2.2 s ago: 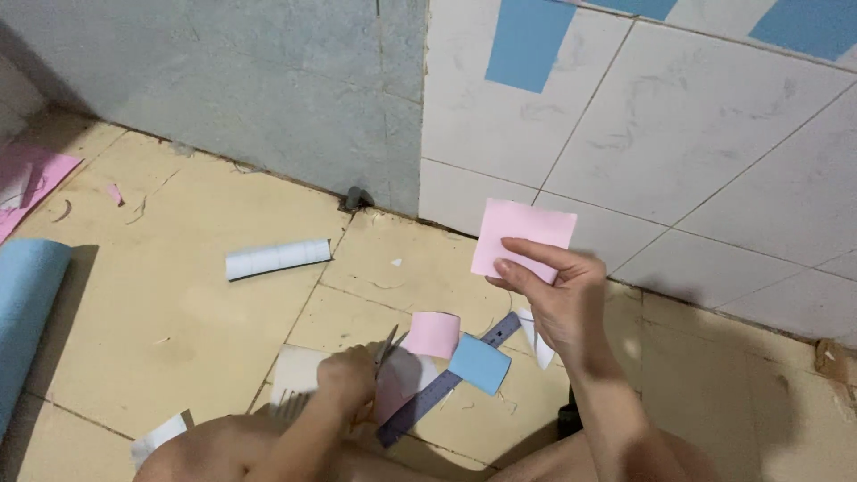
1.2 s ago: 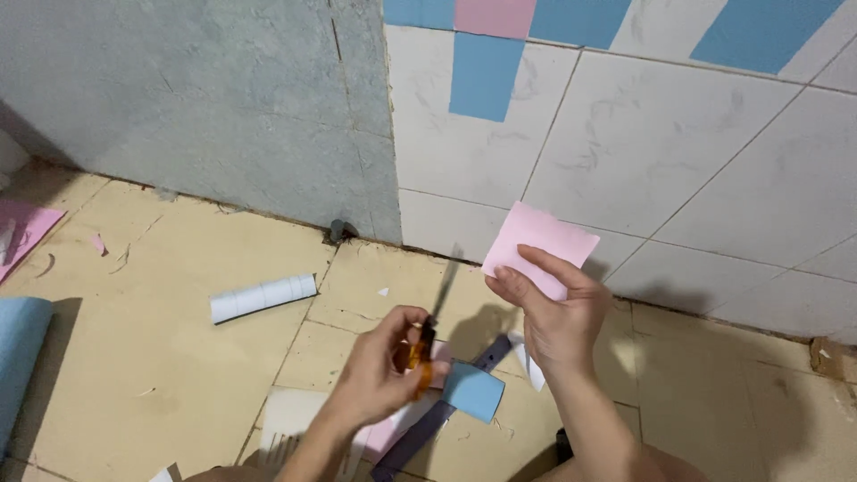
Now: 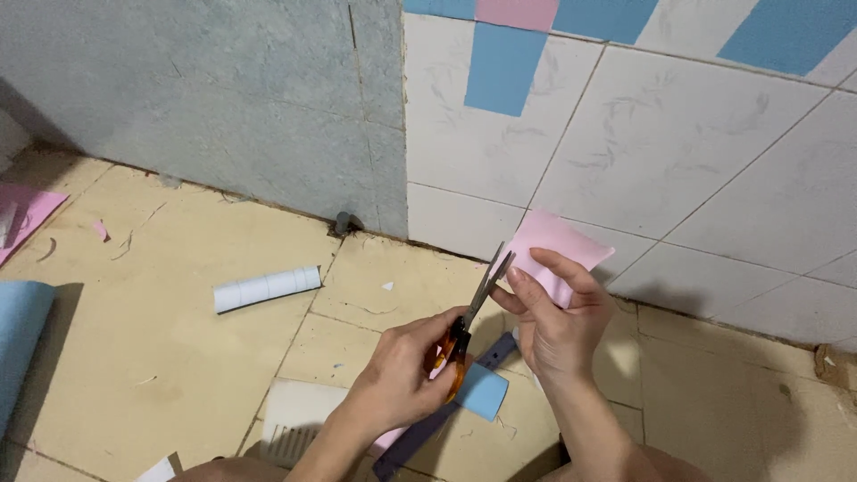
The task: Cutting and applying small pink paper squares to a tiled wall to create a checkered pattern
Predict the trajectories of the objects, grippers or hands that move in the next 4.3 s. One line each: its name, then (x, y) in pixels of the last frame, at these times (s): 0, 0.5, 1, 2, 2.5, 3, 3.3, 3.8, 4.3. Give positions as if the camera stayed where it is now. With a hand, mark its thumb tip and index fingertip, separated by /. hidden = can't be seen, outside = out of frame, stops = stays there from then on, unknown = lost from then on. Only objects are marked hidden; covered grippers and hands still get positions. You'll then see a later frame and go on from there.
pink paper square: (556, 257) (557, 257) (557, 258) (556, 256) (554, 254) (551, 255) (552, 256) (545, 258) (504, 281)
orange-handled scissors: (462, 325) (460, 323) (460, 323) (458, 324) (456, 323) (455, 323) (456, 323) (450, 321) (400, 291)
left hand: (450, 364)/(468, 313) (448, 363)/(466, 311) (448, 363)/(469, 313) (447, 361)/(458, 310) (444, 362)/(457, 309) (443, 363)/(456, 307) (443, 365)/(456, 308) (455, 358)/(460, 304) (441, 321)/(426, 287)
right hand: (519, 279)/(538, 259) (519, 280)/(538, 258) (520, 280)/(539, 259) (520, 281)/(538, 259) (518, 280)/(534, 260) (515, 280)/(531, 259) (513, 282)/(530, 257) (511, 283)/(523, 260) (475, 310)/(484, 284)

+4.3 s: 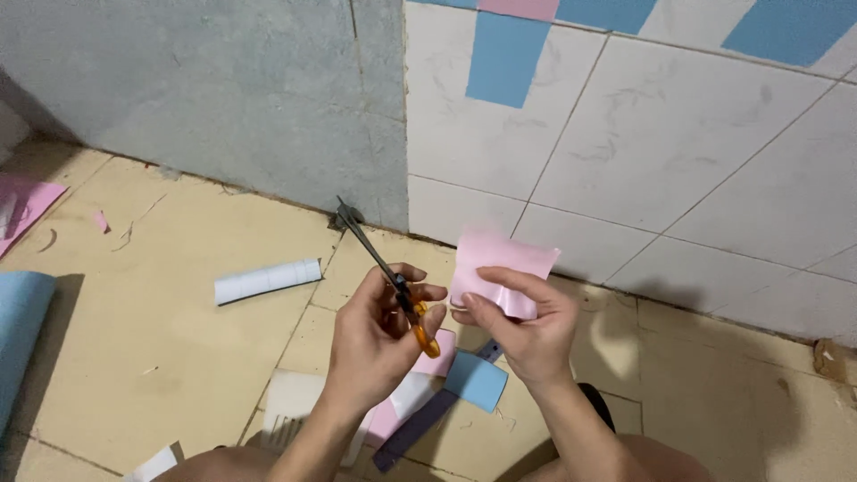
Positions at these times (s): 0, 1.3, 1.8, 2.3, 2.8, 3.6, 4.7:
pink paper square: (502, 273) (465, 294) (503, 277) (551, 269) (554, 271) (572, 227) (834, 178)
orange-handled scissors: (398, 284) (343, 263) (392, 291) (461, 322) (459, 322) (400, 385) hidden
left hand: (439, 313)/(424, 279) (383, 279)/(362, 253) (393, 329)/(396, 297) (445, 374)/(446, 297) (441, 368)/(450, 303) (389, 394)/(382, 391) (821, 154)/(754, 125)
right hand: (473, 302)/(483, 276) (448, 328)/(454, 297) (473, 313)/(484, 281) (503, 298)/(531, 272) (500, 300)/(530, 275) (652, 251)/(563, 223) outside

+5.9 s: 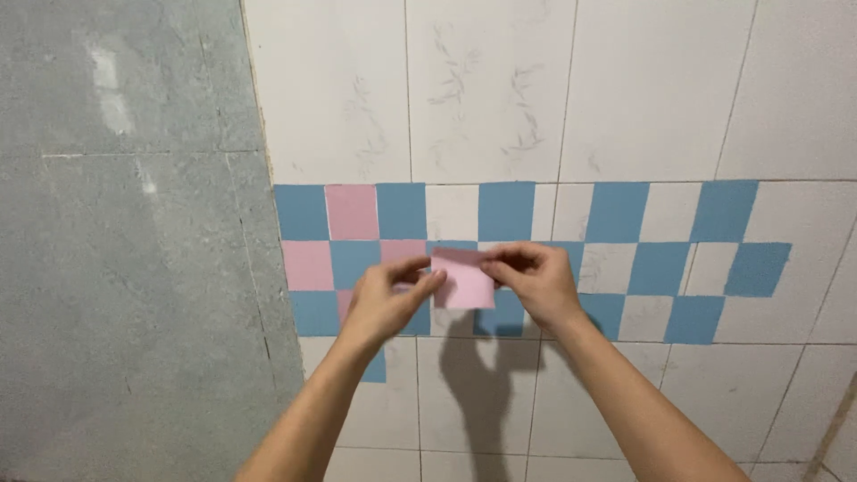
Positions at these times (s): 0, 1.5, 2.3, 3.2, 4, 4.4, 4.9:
pink paper square: (462, 278) (448, 213) stops
left hand: (442, 279)/(433, 274) (444, 218)/(423, 235) (437, 229)/(425, 239) (426, 219)/(414, 191) (426, 199)/(425, 189) (428, 203)/(428, 195) (430, 205)/(428, 196)
right hand: (480, 265)/(485, 251) (466, 210)/(468, 188) (473, 226)/(474, 191) (477, 228)/(470, 211) (476, 202)/(475, 198) (477, 201)/(475, 195) (476, 218)/(470, 175)

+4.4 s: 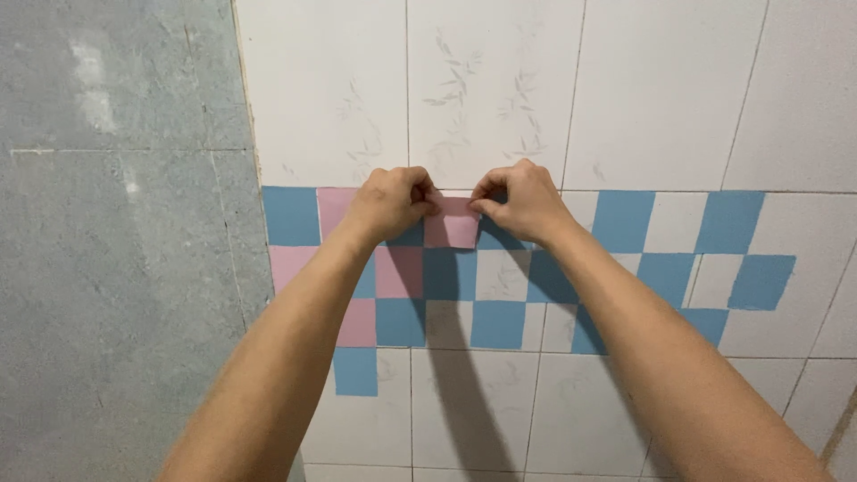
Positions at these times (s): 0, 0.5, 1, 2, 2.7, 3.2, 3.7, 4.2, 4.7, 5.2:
left hand: (429, 210)/(428, 202) (430, 213)/(428, 203) (432, 217)/(427, 202) (437, 219)/(426, 203) (439, 227)/(431, 213) (439, 225)/(425, 205) (439, 224)/(425, 205) (439, 220)/(414, 200) (425, 236)/(441, 225) (435, 226)/(444, 187)
right hand: (479, 208)/(477, 203) (478, 226)/(472, 181) (476, 226)/(478, 175) (466, 233)/(477, 177) (472, 224)/(481, 213) (472, 221)/(481, 213) (469, 223)/(481, 214) (467, 227)/(485, 196) (462, 234)/(480, 211) (460, 231)/(455, 191)

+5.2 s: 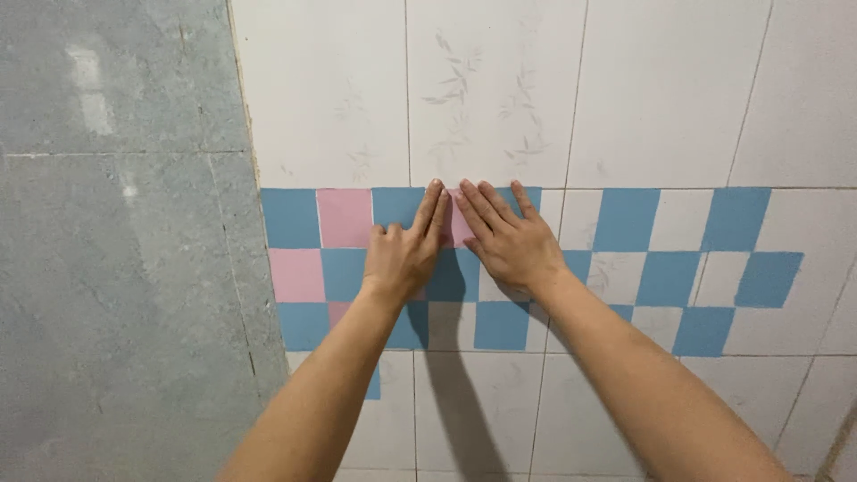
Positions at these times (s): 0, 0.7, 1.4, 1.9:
left hand: (434, 229)/(444, 190) (388, 270)/(424, 234) (416, 272)/(441, 234) (450, 284)/(433, 232)
right hand: (460, 235)/(455, 194) (470, 303)/(456, 253) (467, 293)/(462, 241) (454, 267)/(465, 204)

